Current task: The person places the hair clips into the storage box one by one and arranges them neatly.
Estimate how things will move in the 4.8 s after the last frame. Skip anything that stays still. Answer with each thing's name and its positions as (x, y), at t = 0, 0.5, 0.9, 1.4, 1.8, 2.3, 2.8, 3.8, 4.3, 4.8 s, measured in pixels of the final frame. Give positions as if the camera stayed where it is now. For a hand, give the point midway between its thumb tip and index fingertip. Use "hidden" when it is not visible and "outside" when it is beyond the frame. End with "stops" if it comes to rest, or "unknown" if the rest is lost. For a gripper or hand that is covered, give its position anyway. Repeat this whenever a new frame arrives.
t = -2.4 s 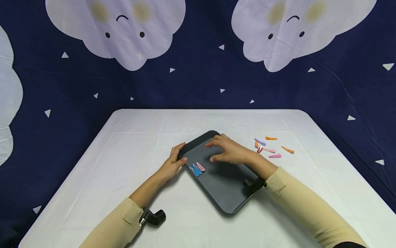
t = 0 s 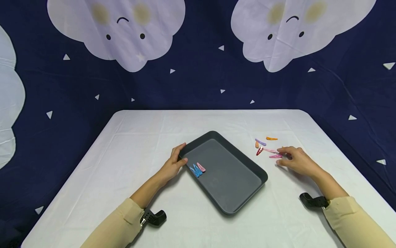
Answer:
bright pink hair clip: (276, 156) (275, 157) (275, 158) (274, 157) (273, 156) (274, 156) (269, 148) (233, 142) (220, 144) (209, 153)
right hand: (279, 157) (276, 161) (277, 157) (275, 156) (275, 156) (275, 155) (270, 148) (233, 142) (219, 144) (208, 153)

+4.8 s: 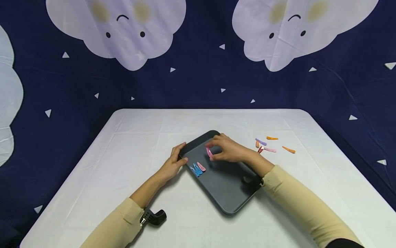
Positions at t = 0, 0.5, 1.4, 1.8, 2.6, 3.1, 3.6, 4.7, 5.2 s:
bright pink hair clip: (209, 153) (205, 160) (204, 163) stops
right hand: (208, 153) (204, 159) (203, 164) (203, 165) (204, 162) (219, 148) (246, 137) (267, 146) (269, 151)

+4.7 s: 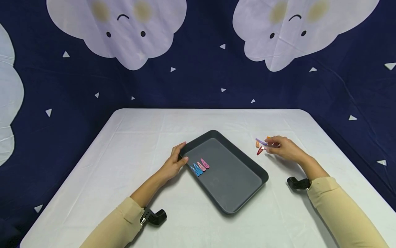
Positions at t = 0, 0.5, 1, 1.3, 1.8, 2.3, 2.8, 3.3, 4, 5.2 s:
light pink hair clip: hidden (270, 150) (268, 152) (268, 153) (268, 151) (267, 151) (268, 151) (262, 140) (239, 133) (211, 150)
right hand: (267, 146) (269, 151) (270, 154) (271, 152) (270, 150) (269, 151) (269, 151) (263, 140) (239, 135) (211, 150)

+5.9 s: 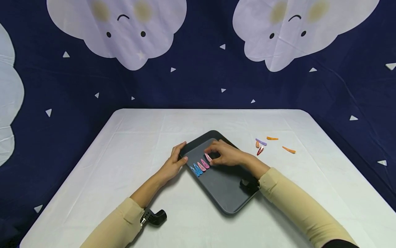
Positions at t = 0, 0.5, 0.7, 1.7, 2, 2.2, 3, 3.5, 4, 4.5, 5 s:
right hand: (208, 158) (208, 161) (207, 162) (208, 162) (207, 161) (209, 158) (238, 137) (253, 141) (259, 149) (261, 154) (262, 155)

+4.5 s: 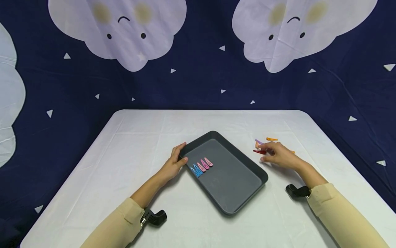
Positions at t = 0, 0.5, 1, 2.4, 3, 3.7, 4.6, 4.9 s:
red hair clip: (259, 152) (260, 152) (259, 151) (256, 141) (240, 136) (220, 143) (211, 156) (212, 158)
right hand: (260, 154) (261, 155) (262, 150) (257, 142) (240, 138) (220, 145) (211, 157) (211, 159)

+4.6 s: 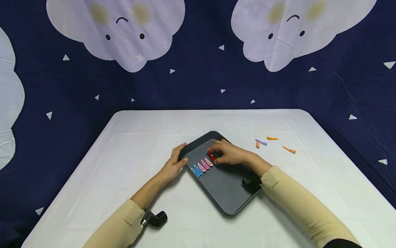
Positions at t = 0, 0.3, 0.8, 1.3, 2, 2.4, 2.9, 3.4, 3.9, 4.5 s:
right hand: (211, 157) (211, 159) (211, 161) (211, 161) (217, 151) (233, 138) (252, 134) (258, 138) (258, 141) (258, 143)

